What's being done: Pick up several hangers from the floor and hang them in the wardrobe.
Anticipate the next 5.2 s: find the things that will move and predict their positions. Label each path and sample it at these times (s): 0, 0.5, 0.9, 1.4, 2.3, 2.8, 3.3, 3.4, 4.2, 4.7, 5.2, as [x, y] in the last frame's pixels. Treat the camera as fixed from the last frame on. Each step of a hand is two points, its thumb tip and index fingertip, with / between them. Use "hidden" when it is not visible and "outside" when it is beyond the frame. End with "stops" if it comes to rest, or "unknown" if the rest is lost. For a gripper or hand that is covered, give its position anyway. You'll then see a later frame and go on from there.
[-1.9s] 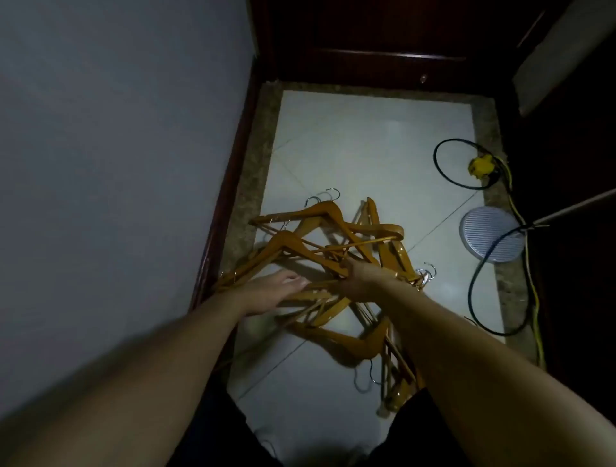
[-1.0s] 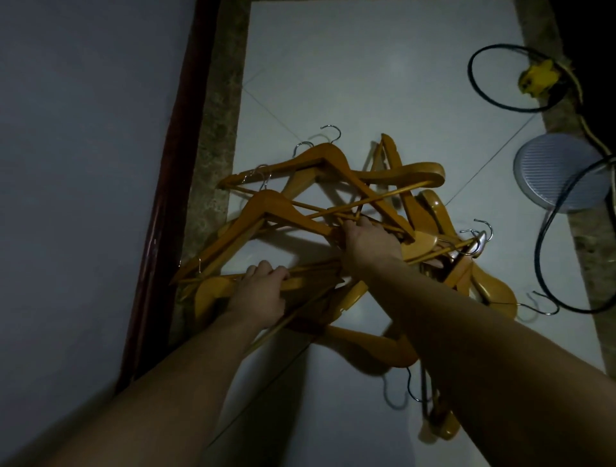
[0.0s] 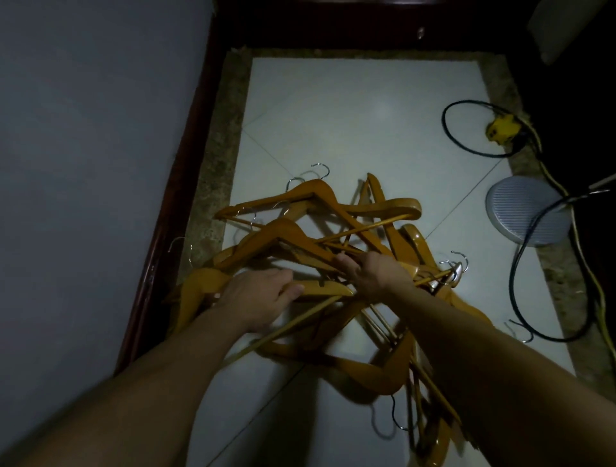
orange-brown wooden hanger: [283, 232] [366, 104] hidden hidden hidden hidden hidden hidden hidden hidden hidden
light yellow wooden hanger: [202, 285] [224, 144] hidden hidden hidden hidden hidden hidden hidden hidden hidden
left hand: [300, 283]/[288, 291] [390, 176]/[360, 188] unknown
right hand: [337, 251]/[347, 275] [449, 170]/[461, 219] unknown

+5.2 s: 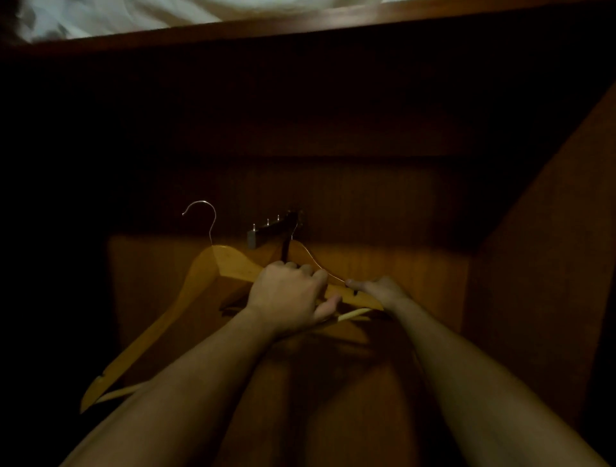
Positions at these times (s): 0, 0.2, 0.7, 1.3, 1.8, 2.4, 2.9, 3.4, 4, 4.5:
orange-brown wooden hanger: [294, 252] [293, 254] [290, 265] stops
light yellow wooden hanger: [218, 263] [216, 266] [223, 277] [213, 296] [307, 242] [306, 243] [294, 254] [293, 253] [283, 255] [276, 260]
left hand: [344, 294]/[318, 285] [342, 296]/[316, 287] [351, 312]/[335, 292] [292, 347]/[305, 308] [227, 286]/[218, 278] [241, 279]/[236, 282] [237, 288]/[231, 293] [237, 281]/[232, 288] [223, 281]/[214, 279] [178, 307]/[171, 292]
right hand: [343, 280]/[355, 298] [345, 284]/[356, 302] [333, 285]/[345, 327] [327, 343]/[352, 351] [393, 311]/[404, 330] [380, 279]/[388, 306] [356, 284]/[364, 308] [347, 286]/[360, 299] [334, 285]/[352, 290] [220, 306]/[249, 295]

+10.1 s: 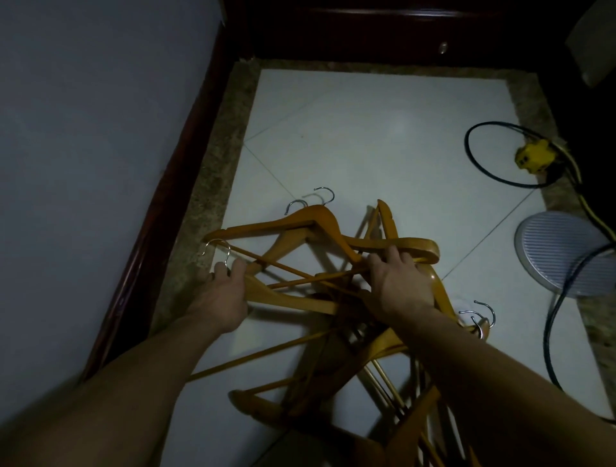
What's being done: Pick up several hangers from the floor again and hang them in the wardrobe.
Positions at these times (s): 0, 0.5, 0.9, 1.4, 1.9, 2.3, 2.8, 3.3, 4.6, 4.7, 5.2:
orange-brown wooden hanger: [319, 217] [308, 219] [287, 223] [284, 220] [242, 200] [253, 167] outside hidden hidden hidden hidden
light yellow wooden hanger: [236, 287] [245, 287] [246, 288] [240, 289] [248, 281] [252, 228] outside hidden hidden hidden hidden
left hand: [243, 302]/[244, 269] [253, 301]/[252, 268] [253, 301]/[256, 273] [251, 304]/[254, 279] [260, 295]/[263, 268] [263, 244]/[269, 214] outside unknown
right hand: [354, 281]/[366, 260] [363, 288]/[375, 281] [371, 289]/[375, 295] [345, 284]/[350, 288] [333, 271]/[334, 264] [361, 257]/[357, 251] [454, 89]/[491, 91] unknown

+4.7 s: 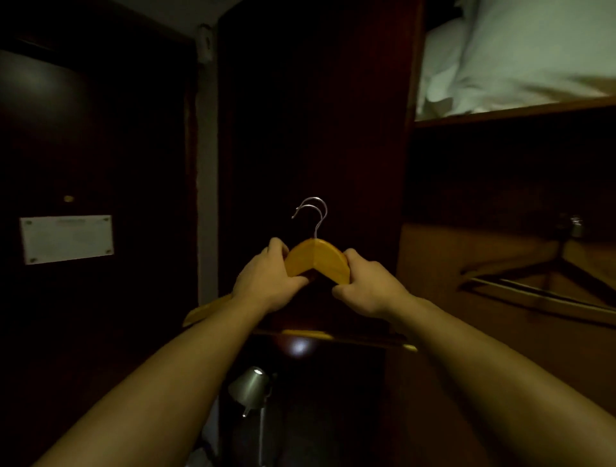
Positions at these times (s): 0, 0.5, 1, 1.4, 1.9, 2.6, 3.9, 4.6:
orange-brown wooden hanger: [321, 252] [510, 249] [593, 241] [607, 251] [593, 240] [574, 245] [563, 250] [563, 250]
light yellow wooden hanger: [314, 258] [513, 257] [588, 260] [590, 257] [595, 250] [587, 255] [595, 241] [571, 249]
left hand: [309, 277]/[289, 254] [489, 275]/[463, 265] [565, 274]/[538, 264] [571, 272]/[552, 262] [573, 264]/[558, 256] [563, 270]/[552, 263] [570, 252]/[565, 245] [550, 266]/[536, 256]
right hand: [332, 290]/[335, 266] [508, 286]/[525, 260] [612, 246]/[612, 253] [615, 252]/outside [602, 239]/[614, 248] [582, 245]/[590, 254] [590, 241]/[593, 249] [570, 250]/[590, 264]

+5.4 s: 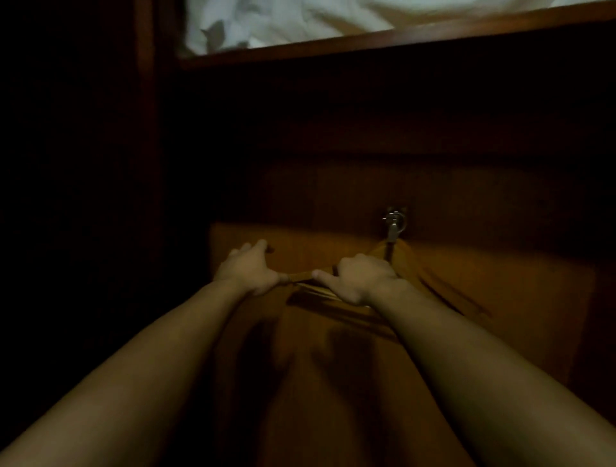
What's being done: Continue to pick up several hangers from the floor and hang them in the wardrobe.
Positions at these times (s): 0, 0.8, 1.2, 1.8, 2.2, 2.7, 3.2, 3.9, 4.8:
left hand: [294, 275]/[270, 245] outside unknown
right hand: [311, 269]/[344, 286] outside unknown

